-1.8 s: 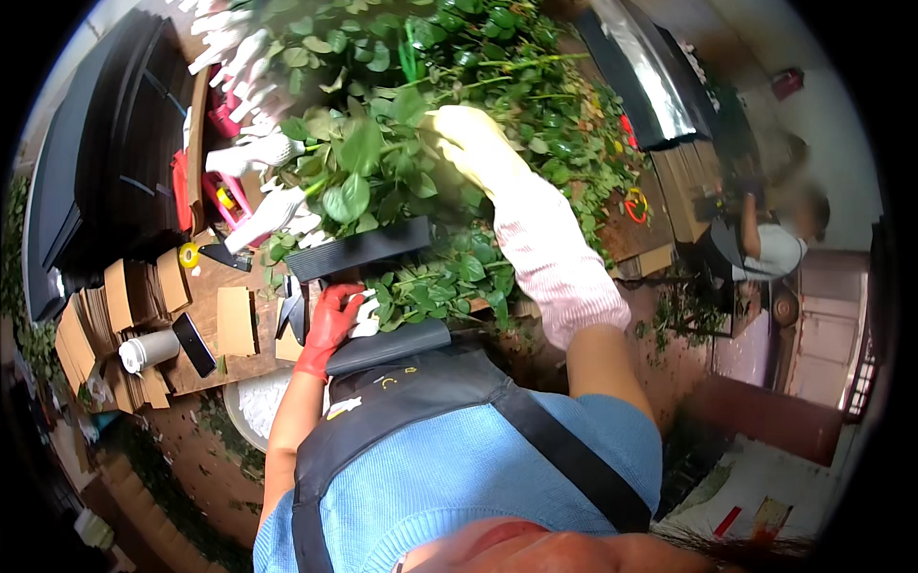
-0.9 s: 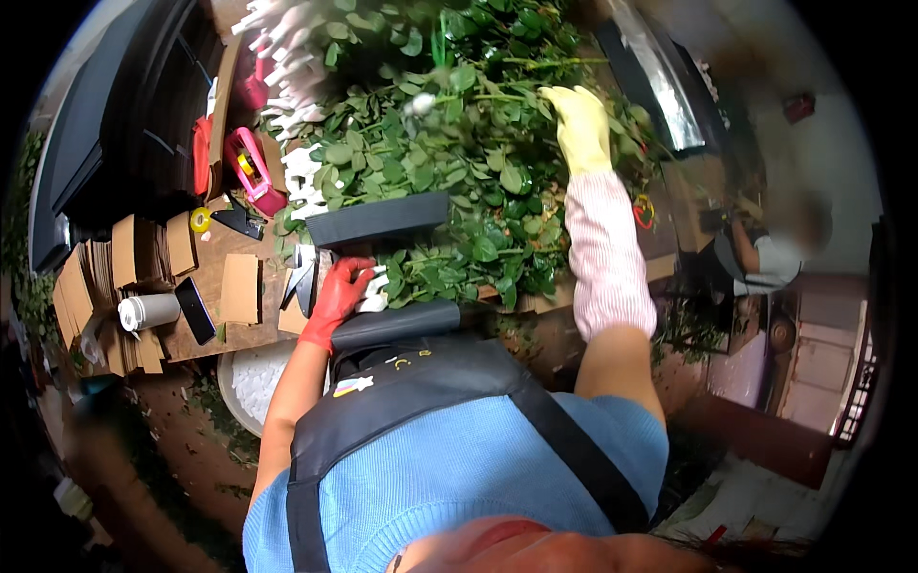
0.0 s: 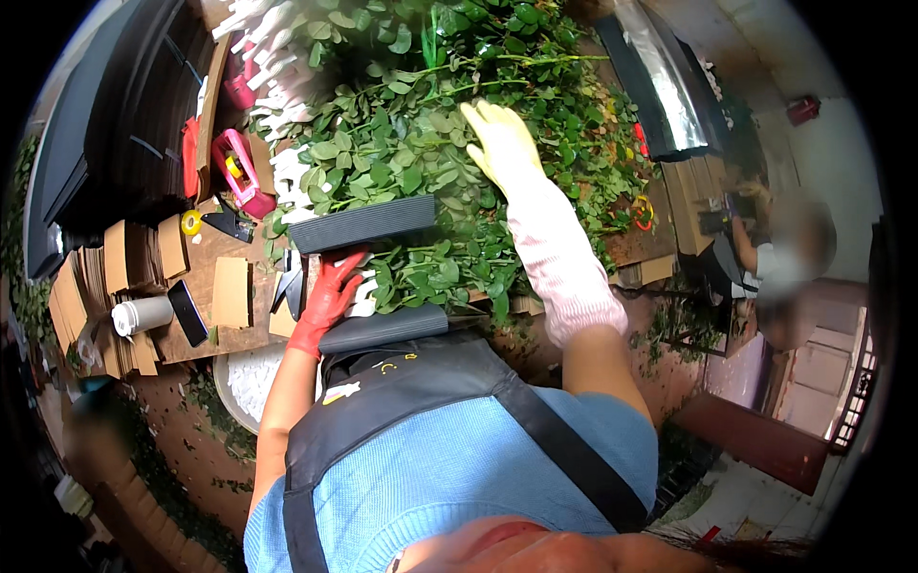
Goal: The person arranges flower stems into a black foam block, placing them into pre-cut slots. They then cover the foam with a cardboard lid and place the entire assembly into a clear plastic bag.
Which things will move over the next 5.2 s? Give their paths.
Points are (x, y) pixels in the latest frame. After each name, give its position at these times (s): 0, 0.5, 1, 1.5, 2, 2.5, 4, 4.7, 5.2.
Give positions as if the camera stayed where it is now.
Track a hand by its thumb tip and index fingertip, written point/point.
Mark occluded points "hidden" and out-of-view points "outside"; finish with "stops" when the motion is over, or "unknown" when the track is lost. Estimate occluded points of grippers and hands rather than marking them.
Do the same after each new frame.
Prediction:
leafy rose stem: (438, 129) (409, 166) (408, 261) (409, 242) (393, 246) stops
white mesh bud sleeves: hidden hidden (346, 254) (360, 261) (305, 270) (314, 259) (287, 315) (345, 330) hidden
left hand: (362, 281)/(366, 257) (361, 280)/(360, 257) (365, 273)/(359, 251) (371, 266)/(360, 251) (292, 259)/(295, 259) (304, 261)/(308, 262) (300, 303)/(296, 304) (343, 299)/(347, 307) (295, 355)/(279, 343)
right hand: (476, 136)/(470, 105) (549, 179)/(542, 156) (450, 253)/(437, 220) (356, 247)/(363, 220) (339, 256)/(345, 231) (382, 267)/(388, 238) (388, 281)/(394, 256) (399, 301)/(399, 296) (403, 308)/(408, 302)

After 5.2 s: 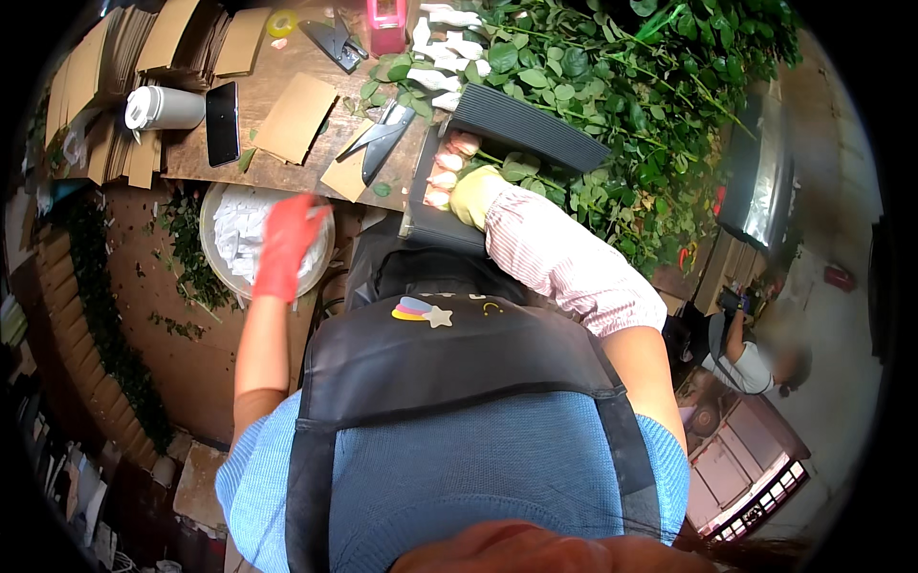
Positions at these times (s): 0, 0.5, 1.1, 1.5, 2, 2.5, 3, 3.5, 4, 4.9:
left hand: (326, 216)/(312, 195) (434, 211)/(433, 146) (442, 194)/(438, 153) (447, 173)/(441, 156) (445, 169)/(425, 139) (455, 162)/(442, 138) (449, 166)/(435, 147) (379, 88)/(375, 75) unknown
right hand: (468, 218)/(472, 214) (456, 193)/(467, 184) (459, 192)/(470, 187) (464, 189)/(475, 186) (464, 155)/(471, 153) (476, 168)/(470, 156) (459, 159)/(460, 164) (505, 173)/(497, 153) (501, 182)/(477, 139) (471, 217)/(484, 205)

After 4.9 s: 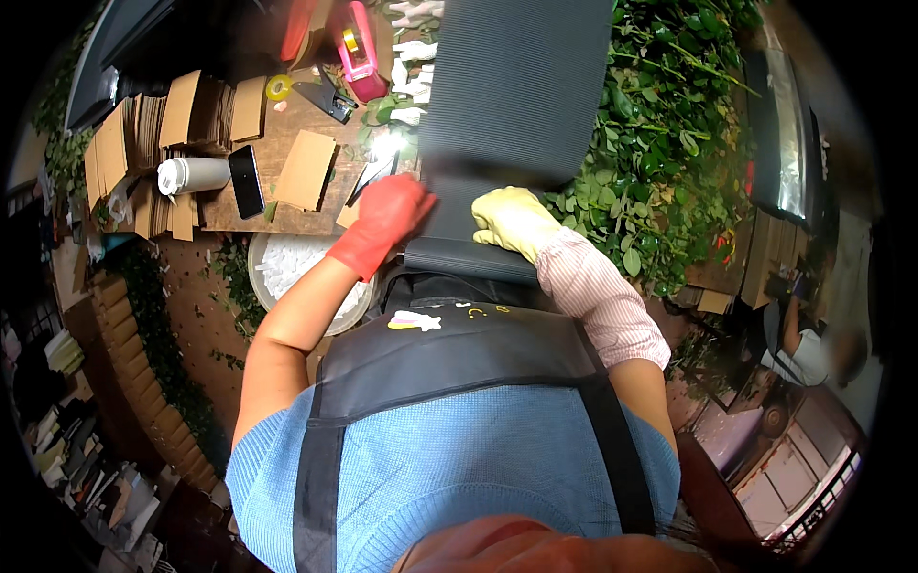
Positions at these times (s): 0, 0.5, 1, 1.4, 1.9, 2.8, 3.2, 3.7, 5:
black corrugated paper sheet: (505, 122) (501, 130) (503, 121) (503, 117) (502, 123) (496, 127) (500, 128) (494, 142) (494, 142)
small brown cardboard piece: (306, 170) (306, 170) (306, 170) (302, 177) (463, 202) (456, 213) (456, 208) (455, 209) (460, 191)
left hand: (427, 207)/(416, 200) (482, 222)/(488, 180) (490, 221)/(499, 181) (485, 223)/(492, 191) (477, 219)/(482, 194) (450, 235)/(473, 182) (445, 234)/(471, 182) (445, 236)/(469, 184) (434, 237)/(437, 216)
right hand: (481, 239)/(491, 226) (460, 211)/(455, 165) (338, 192)/(306, 165) (333, 175)/(320, 164) (475, 200)/(480, 212) (469, 226)/(483, 219) (593, 126)/(602, 82) (614, 135)/(610, 115) (575, 103)/(569, 91)

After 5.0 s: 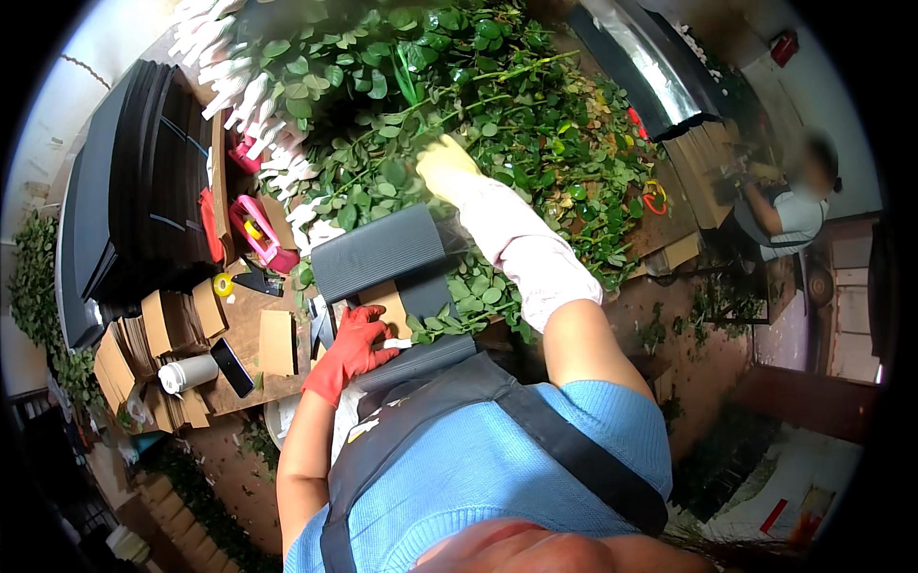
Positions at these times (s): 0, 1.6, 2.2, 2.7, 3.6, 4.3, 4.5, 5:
leafy rose stem: hidden (401, 148) (405, 160) (444, 253) (462, 304) stops
leafy rose stem: hidden hidden hidden hidden (433, 176) (484, 241) (501, 262) (486, 261)
left hand: (393, 354)/(387, 337) (400, 347)/(403, 334) (403, 349)/(405, 334) (405, 350)/(391, 305) (407, 346)/(401, 316) (418, 312)/(391, 248) (452, 314)/(440, 263) (414, 312)/(405, 273)
right hand: (440, 183)/(433, 175) (445, 131)/(443, 120) (439, 156)/(438, 155) (516, 213)/(501, 212) (472, 176)/(467, 161) (539, 237)/(510, 220) (527, 246)/(502, 231) (544, 238)/(517, 219)

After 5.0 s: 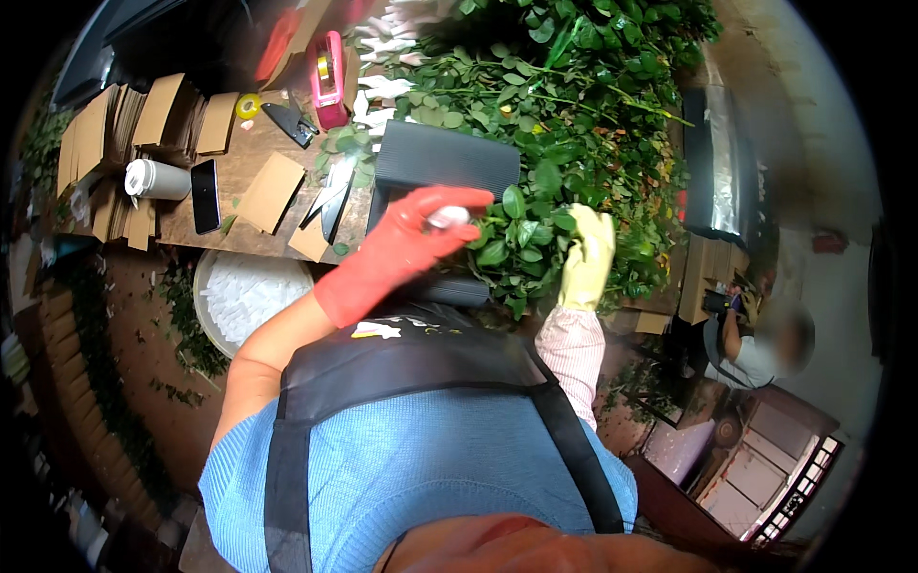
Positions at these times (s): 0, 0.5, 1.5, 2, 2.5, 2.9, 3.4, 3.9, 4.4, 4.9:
leafy rose stem: (524, 229) (484, 246) (482, 243) hidden hidden hidden hidden hidden hidden hidden
pair of leafy rose stems: hidden hidden (564, 64) (482, 227) (488, 224) (478, 230) (478, 220) (463, 217) (451, 217) (453, 217)
white mesh bud sleeves: hidden hidden (450, 20) (402, 223) (427, 201) (400, 211) (410, 202) (409, 202) (359, 193) hidden
left hand: (468, 235)/(484, 196) (403, 228)/(416, 209) (403, 228)/(407, 215) (411, 222)/(407, 198) (411, 225)/(399, 192) (412, 227)/(415, 197) (411, 220)/(414, 194) (411, 225)/(415, 202) (354, 191)/(354, 196) (385, 200)/(380, 200)
right hand: (584, 242)/(574, 214) (552, 232)/(556, 212) (614, 130)/(614, 93) (548, 226)/(535, 212) (538, 228)/(531, 212) (526, 241)/(520, 222) (549, 241)/(532, 218) (426, 229)/(445, 209) (425, 221)/(442, 204) (422, 221)/(434, 206)

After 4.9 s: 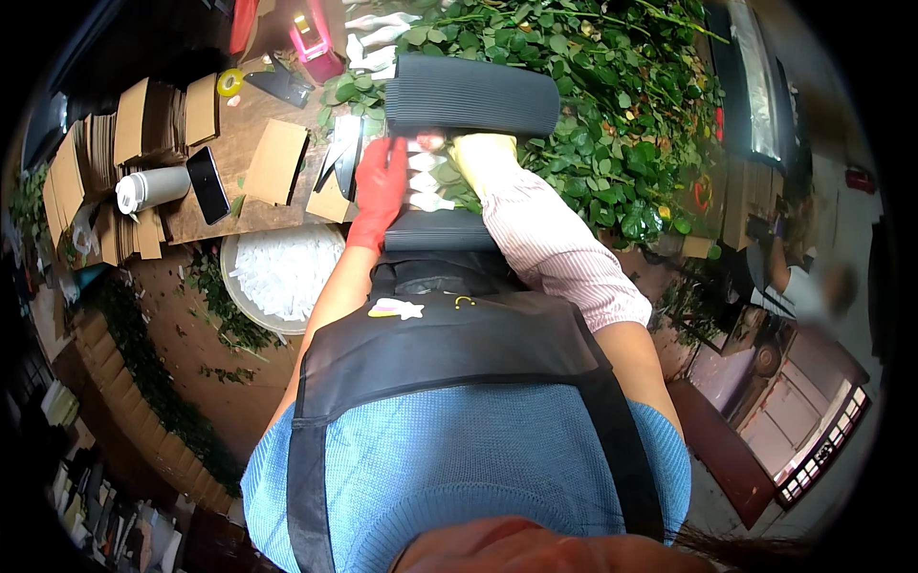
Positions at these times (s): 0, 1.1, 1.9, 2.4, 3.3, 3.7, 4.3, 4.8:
white mesh bud sleeves: hidden (409, 179) (366, 190) (378, 190) hidden hidden hidden hidden
left hand: (403, 144)/(397, 144) (423, 191)/(407, 169) (381, 196)/(368, 177) (384, 184)/(390, 189) (423, 213)/(405, 148) (434, 194)/(414, 143) (428, 172)/(417, 158) (430, 157)/(408, 120)
right hand: (447, 159)/(458, 140) (456, 185)/(460, 172) (452, 203)/(458, 189) (451, 202)/(454, 189) (456, 188)/(452, 173) (452, 187)/(448, 174) (460, 173)/(455, 163) (455, 171)/(448, 163)

